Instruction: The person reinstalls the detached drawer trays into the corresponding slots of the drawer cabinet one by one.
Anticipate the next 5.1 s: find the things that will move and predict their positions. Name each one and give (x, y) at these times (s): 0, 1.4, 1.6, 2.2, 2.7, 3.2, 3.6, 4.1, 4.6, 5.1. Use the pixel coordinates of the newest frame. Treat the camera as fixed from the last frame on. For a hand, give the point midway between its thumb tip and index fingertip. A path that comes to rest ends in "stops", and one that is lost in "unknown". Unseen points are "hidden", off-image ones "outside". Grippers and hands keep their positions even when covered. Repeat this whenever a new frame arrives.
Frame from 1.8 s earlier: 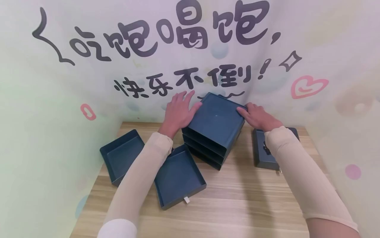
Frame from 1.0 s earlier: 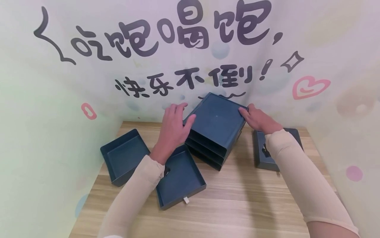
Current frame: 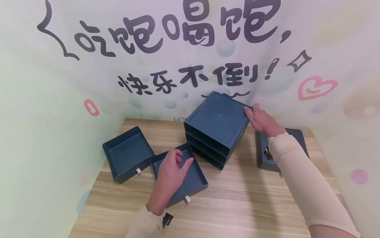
dark blue drawer cabinet: (216, 130) (217, 129) (217, 129) (219, 129) (219, 130) (220, 130) (221, 129) (223, 130) (227, 129) (229, 130)
dark blue drawer tray with white tab: (187, 177) (187, 177) (179, 175) (179, 176) (177, 176) (179, 175) (179, 174) (180, 174) (182, 172) (182, 170)
left hand: (186, 157) (191, 207) (190, 206) (191, 204) (188, 205) (187, 205) (185, 205) (183, 204) (182, 203) (179, 201)
right hand: (248, 109) (248, 111) (248, 110) (251, 112) (252, 113) (254, 113) (256, 113) (259, 114) (263, 117) (267, 118)

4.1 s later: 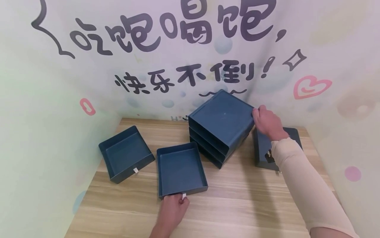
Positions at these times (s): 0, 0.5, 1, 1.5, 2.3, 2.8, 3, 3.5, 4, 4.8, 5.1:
dark blue drawer tray with white tab: (181, 170) (182, 168) (181, 167) (181, 167) (180, 165) (180, 164) (181, 164) (182, 165) (183, 166) (188, 166) (190, 166)
left hand: (183, 202) (181, 201) (178, 199) (180, 197) (176, 192) (174, 189) (174, 189) (175, 188) (174, 188) (177, 187) (178, 189)
right hand: (256, 112) (260, 114) (263, 116) stops

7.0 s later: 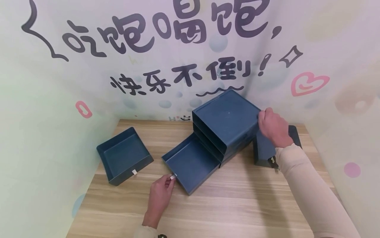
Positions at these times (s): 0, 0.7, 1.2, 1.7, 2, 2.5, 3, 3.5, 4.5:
dark blue drawer tray with white tab: (191, 163) (192, 162) (193, 162) (194, 161) (196, 160) (197, 159) (197, 158) (199, 157) (200, 156)
left hand: (173, 177) (175, 175) (176, 173) (179, 171) (182, 170) (184, 168) (185, 167) (187, 166) (190, 164)

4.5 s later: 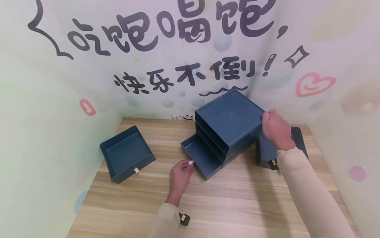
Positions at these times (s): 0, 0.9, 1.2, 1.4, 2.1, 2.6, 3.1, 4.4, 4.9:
dark blue drawer tray with white tab: (202, 156) (203, 155) (203, 155) (204, 155) (205, 153) (206, 153) (207, 153) stops
left hand: (192, 163) (196, 160) (197, 159) (198, 158) (200, 157) (201, 156) (203, 155) (206, 153) (207, 152)

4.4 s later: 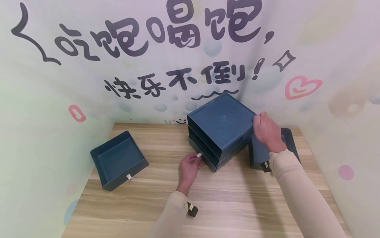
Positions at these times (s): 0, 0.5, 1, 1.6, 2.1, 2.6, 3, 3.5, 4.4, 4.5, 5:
left hand: (199, 156) (200, 155) (200, 155) (196, 156) (181, 155) (165, 158) (154, 162) (145, 169) (132, 177) (132, 177) (129, 179)

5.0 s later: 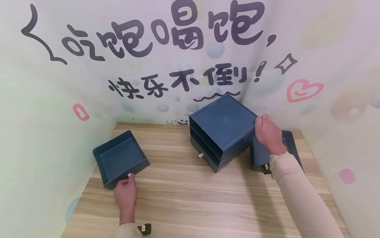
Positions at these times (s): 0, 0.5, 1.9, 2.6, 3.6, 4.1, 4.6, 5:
dark blue drawer tray with white tab: (121, 159) (121, 160) (121, 159) (121, 159) (120, 158) (124, 156) (126, 154) (129, 152)

